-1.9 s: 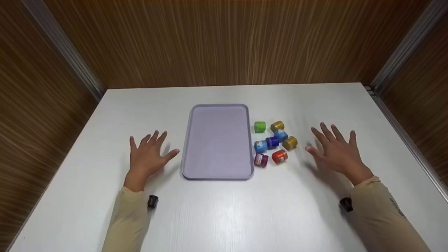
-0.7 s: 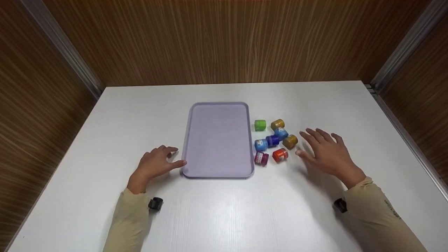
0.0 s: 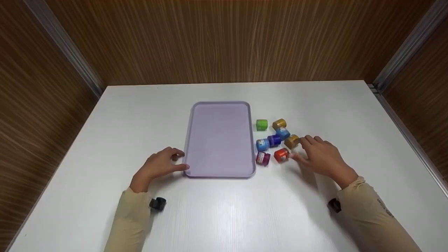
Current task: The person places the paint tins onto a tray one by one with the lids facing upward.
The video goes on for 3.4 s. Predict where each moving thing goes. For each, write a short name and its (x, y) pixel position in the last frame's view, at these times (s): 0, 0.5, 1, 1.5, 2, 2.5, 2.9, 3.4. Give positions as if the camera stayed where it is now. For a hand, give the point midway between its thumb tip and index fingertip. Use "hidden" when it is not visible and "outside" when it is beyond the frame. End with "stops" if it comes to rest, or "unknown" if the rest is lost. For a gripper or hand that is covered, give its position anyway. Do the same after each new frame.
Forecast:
red-orange paint tin: (281, 155) (281, 155) (281, 155) (281, 155) (280, 155) (280, 156) (280, 153) (274, 147)
right hand: (298, 148) (292, 151) (291, 152) (289, 153) (289, 154) (289, 156) (289, 153) (282, 149)

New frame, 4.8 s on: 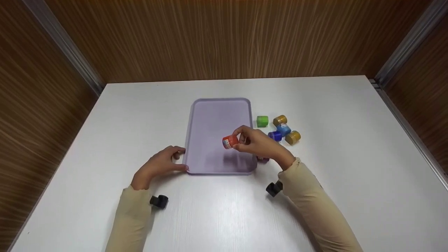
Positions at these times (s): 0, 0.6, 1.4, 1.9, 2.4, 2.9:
red-orange paint tin: (230, 141) (212, 147) (206, 158) (204, 159) stops
right hand: (238, 141) (220, 146) (211, 157) (208, 159) stops

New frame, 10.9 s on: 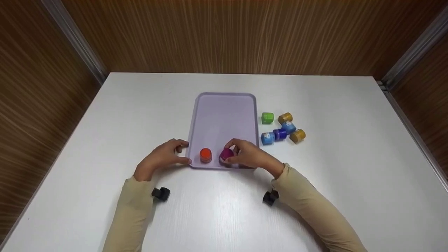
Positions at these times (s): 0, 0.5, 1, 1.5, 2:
right hand: (230, 154) (228, 155) (227, 154) (227, 154) (241, 145)

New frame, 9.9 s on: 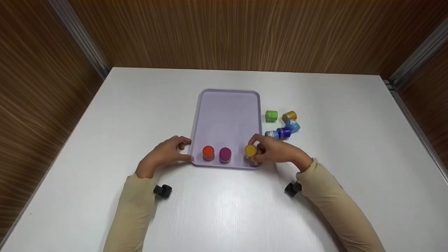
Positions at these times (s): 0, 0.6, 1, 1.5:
ochre yellow paint tin: (251, 152) (244, 155) stops
right hand: (255, 152) (247, 154) stops

